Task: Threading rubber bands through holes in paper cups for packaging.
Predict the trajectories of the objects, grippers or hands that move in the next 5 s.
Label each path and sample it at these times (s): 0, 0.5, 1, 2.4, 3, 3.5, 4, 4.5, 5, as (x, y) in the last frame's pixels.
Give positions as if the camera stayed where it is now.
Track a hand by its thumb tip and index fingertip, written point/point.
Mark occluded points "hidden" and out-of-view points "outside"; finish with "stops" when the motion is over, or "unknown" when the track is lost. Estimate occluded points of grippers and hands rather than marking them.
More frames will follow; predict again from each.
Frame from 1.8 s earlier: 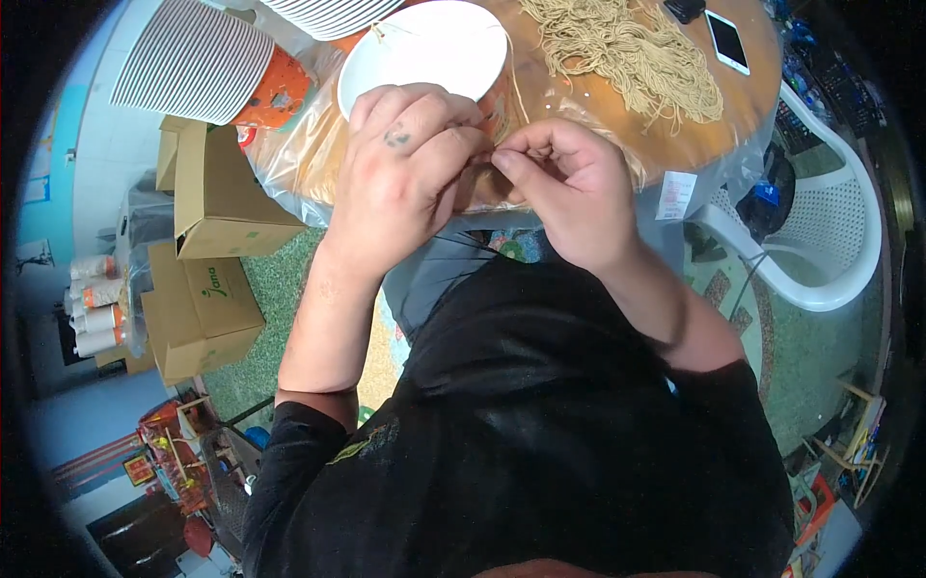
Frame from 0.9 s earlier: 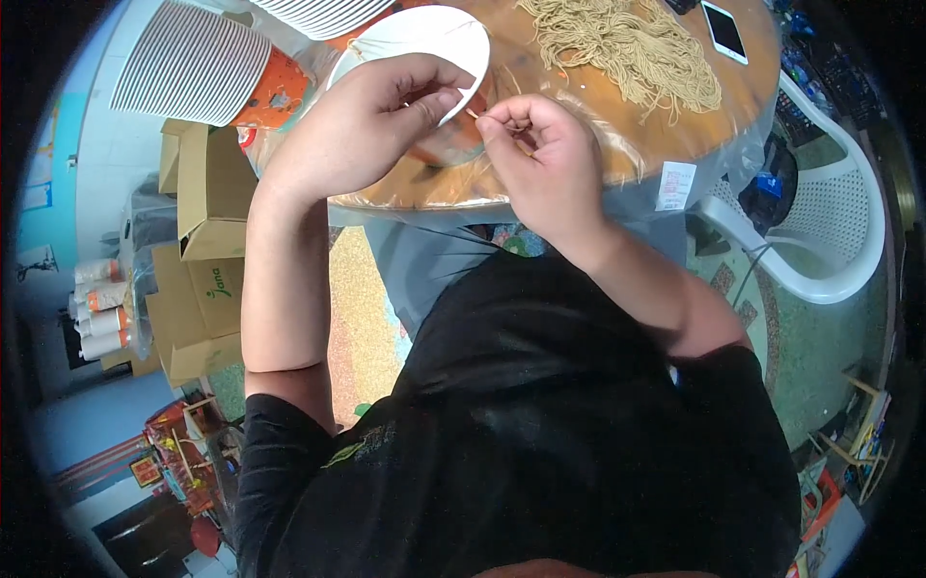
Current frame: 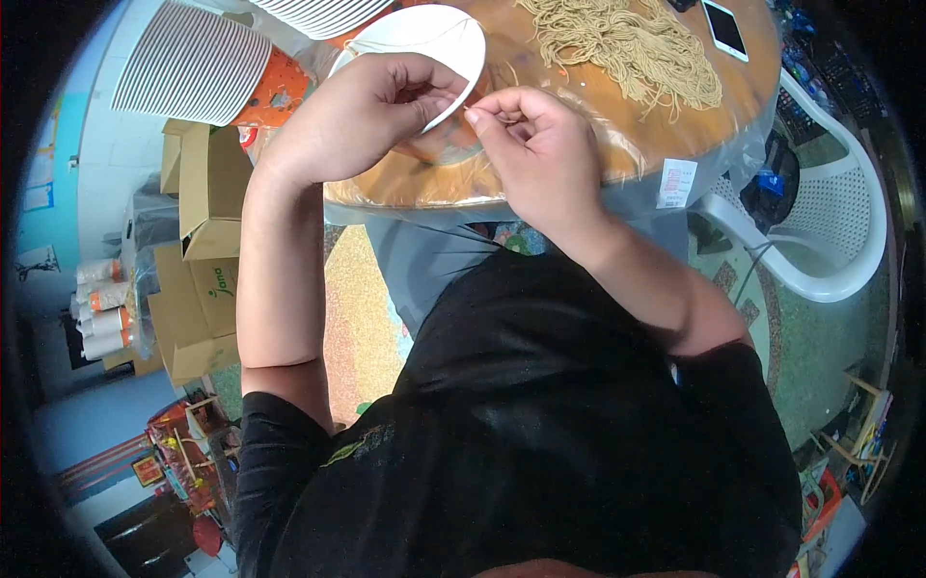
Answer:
orange paper bucket with white inside: (431, 49) (430, 47) (394, 52) (429, 35) (439, 32) (438, 31) (438, 26) (464, 53) (449, 57)
tan string: (469, 105) (507, 90) (450, 70) (494, 82) (507, 82) (506, 81) (502, 79) (504, 91) (492, 54)
left hand: (449, 101)/(459, 97) (454, 97)/(450, 99) (443, 74)/(440, 70) (479, 88)/(473, 79) (492, 79)/(494, 84) (489, 80)/(488, 86) (489, 71)/(491, 63) (479, 68)/(463, 43) (473, 48)/(480, 17)
right hand: (472, 117)/(479, 118) (512, 84)/(518, 72) (467, 64)/(467, 60) (501, 86)/(508, 63) (514, 107)/(530, 93) (504, 97)/(503, 85) (531, 85)/(520, 85) (545, 98)/(532, 97) (510, 50)/(497, 48)

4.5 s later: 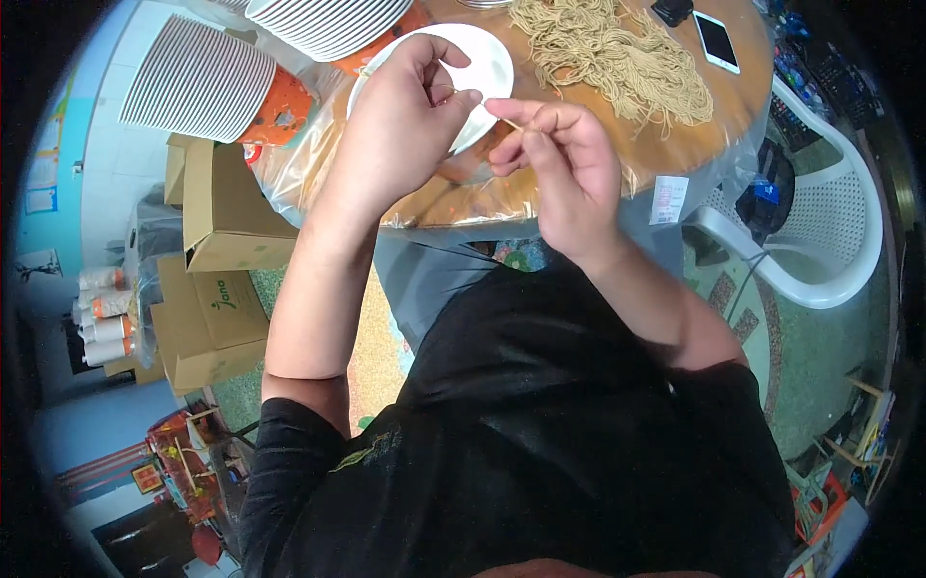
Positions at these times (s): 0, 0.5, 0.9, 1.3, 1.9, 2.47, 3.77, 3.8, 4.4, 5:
orange paper bucket with white inside: (460, 79) (445, 87) (445, 83) (446, 96) (437, 83) (436, 92) (434, 82) (433, 81) (425, 100) (425, 102)
tan string: (499, 116) (486, 80) (494, 85) (508, 79) (511, 92) (500, 107) (498, 128) (504, 135) (487, 135) (487, 135)
left hand: (475, 93)/(459, 68) (468, 77)/(474, 47) (490, 67)/(490, 46) (495, 102)/(506, 56) (506, 109)/(508, 85) (495, 88)/(504, 78) (500, 152)/(486, 127) (504, 179)/(488, 133) (488, 187)/(473, 143) (490, 180)/(476, 140)
right hand: (537, 124)/(524, 123) (504, 77)/(491, 74) (492, 101)/(486, 107) (508, 104)/(499, 105) (523, 107)/(513, 100) (518, 115)/(520, 104) (523, 136)/(532, 113) (526, 138)/(530, 112) (832, 436)/(437, 393) (818, 424)/(662, 348)

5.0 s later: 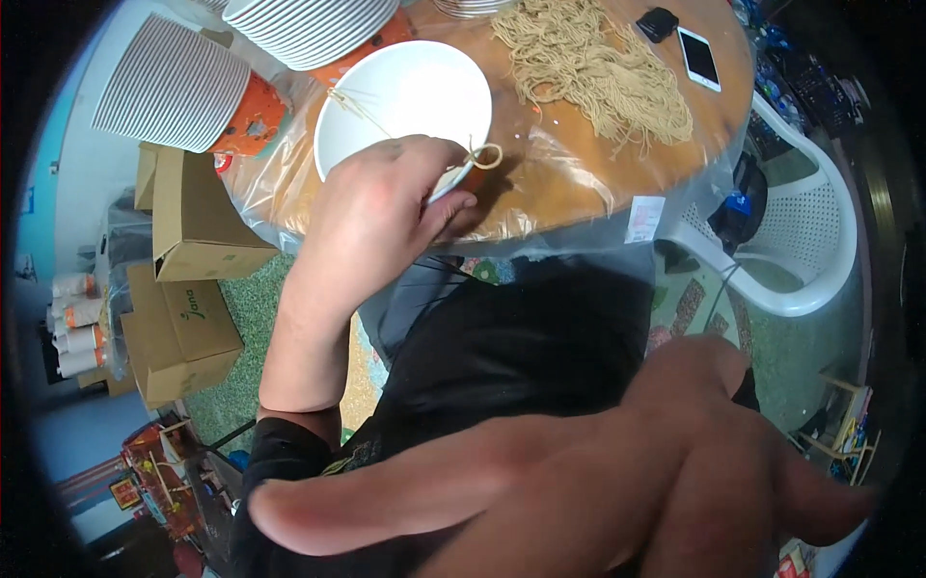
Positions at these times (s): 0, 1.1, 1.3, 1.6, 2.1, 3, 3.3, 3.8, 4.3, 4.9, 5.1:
orange paper bucket with white inside: (407, 116) (564, 0) outside outside outside outside outside outside stops
left hand: (471, 201)/(459, 160) (484, 167)/(434, 107) (486, 162)/(450, 110) (492, 166)/(470, 125) (503, 158)/(485, 124) (486, 163)/(471, 134) (486, 164)/(473, 136) (485, 163)/(473, 137) (489, 159)/(472, 134) (424, 126)/(392, 94) (396, 122)/(383, 101)
right hand: (793, 448)/(660, 409) (573, 55)/(661, 7) outside unknown

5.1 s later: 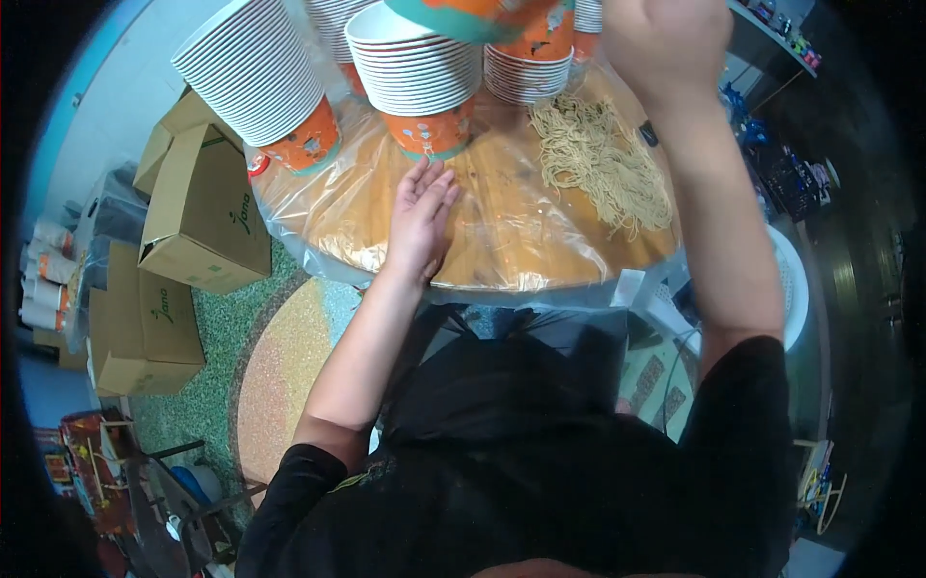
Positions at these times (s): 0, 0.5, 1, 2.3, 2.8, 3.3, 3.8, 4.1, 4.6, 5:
orange paper bucket with white inside: (470, 14) (498, 174) (472, 166) (478, 174) stops
tan string: hidden hidden hidden (524, 276) (523, 280) (517, 257) (499, 253) (472, 344) (477, 282) (490, 294)
left hand: (446, 177)/(433, 155) (490, 231)/(460, 184) (461, 223)/(468, 206) (510, 291)/(524, 270) (508, 297)/(518, 283) (477, 282)/(473, 279) (419, 328)/(391, 314) (421, 363)/(398, 344) (473, 305)/(480, 285) (484, 297)/(484, 284)
right hand: outside (537, 217)/(555, 202) (586, 176)/(584, 169) (530, 285)/(532, 280) (525, 288)/(530, 280) (562, 222)/(571, 214) (564, 204)/(570, 186) (578, 198)/(579, 175) (481, 313)/(469, 292) (498, 298)/(487, 296)

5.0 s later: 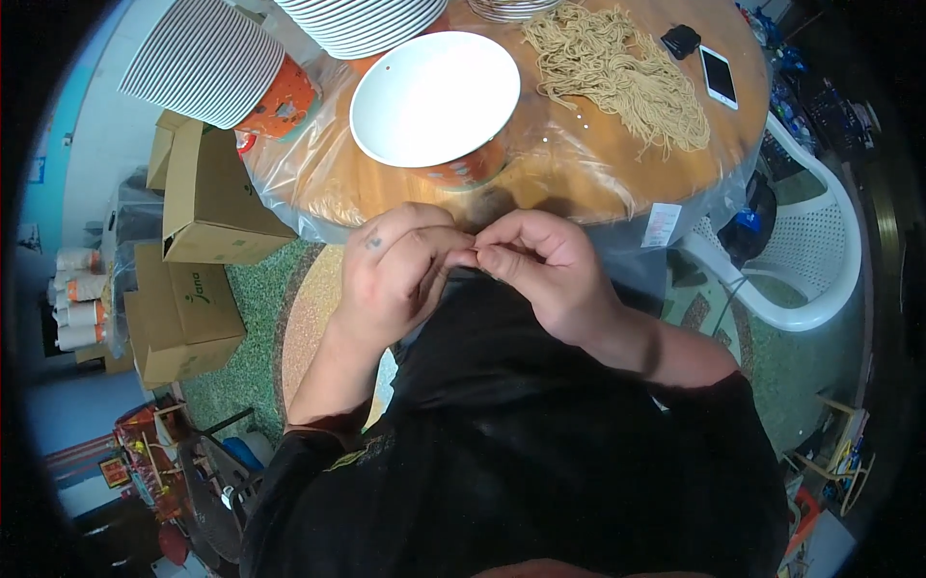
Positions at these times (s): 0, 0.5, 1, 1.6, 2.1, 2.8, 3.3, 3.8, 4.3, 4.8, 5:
orange paper bucket with white inside: (438, 107) (438, 107) (446, 82) (457, 84) (459, 79) (460, 88) (451, 89) (453, 82) (451, 82) stops
tan string: (475, 249) (484, 247) (520, 141) (513, 139) (506, 136) (485, 136) (483, 140) (493, 137) (472, 145) (546, 101) (498, 128)
left hand: (471, 252)/(464, 238) (482, 239)/(472, 233) (470, 145)/(484, 107) (482, 135)/(490, 131) (486, 133)/(491, 135) (483, 108)/(449, 123) (463, 112)/(429, 128) (484, 135)/(479, 137) (471, 118)/(467, 112) (471, 129)/(476, 116) (484, 133)/(482, 114)
right hand: (484, 253)/(473, 252) (493, 249)/(498, 250) (515, 153)/(517, 154) (507, 151)/(510, 156) (499, 149)/(506, 155) (496, 145)/(500, 149) (487, 149)/(493, 151) (486, 152)/(491, 151) (475, 162)/(476, 158) (536, 113)/(540, 104) (512, 93)/(517, 84)

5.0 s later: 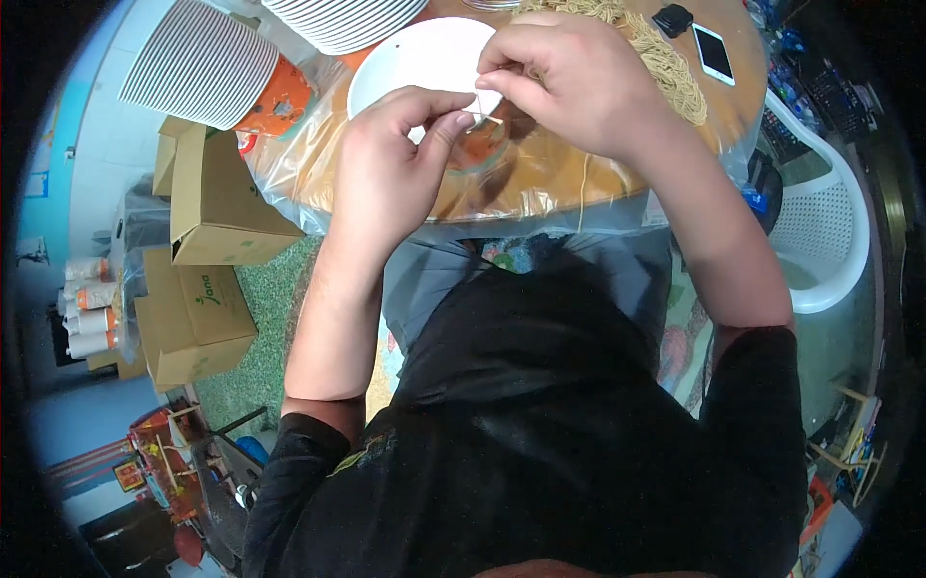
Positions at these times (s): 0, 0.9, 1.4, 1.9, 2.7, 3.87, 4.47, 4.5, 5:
tan string: (483, 110) (478, 113) (473, 96) (469, 84) (465, 91) (475, 97) (474, 113) (473, 113) (466, 105)
left hand: (469, 115)/(466, 98) (469, 101)/(462, 106) (463, 100)/(457, 102) (463, 98)/(457, 99) (459, 96)/(457, 94) (471, 123)/(467, 114) (460, 140)/(450, 134) (459, 144)/(450, 138) (472, 123)/(456, 96)
right hand: (494, 75)/(499, 66) (481, 133)/(493, 123) (493, 103)/(495, 94) (493, 91)/(494, 82) (476, 112)/(482, 105) (491, 102)/(479, 108) (490, 88)/(490, 81) (491, 84)/(491, 79) (485, 89)/(480, 82)

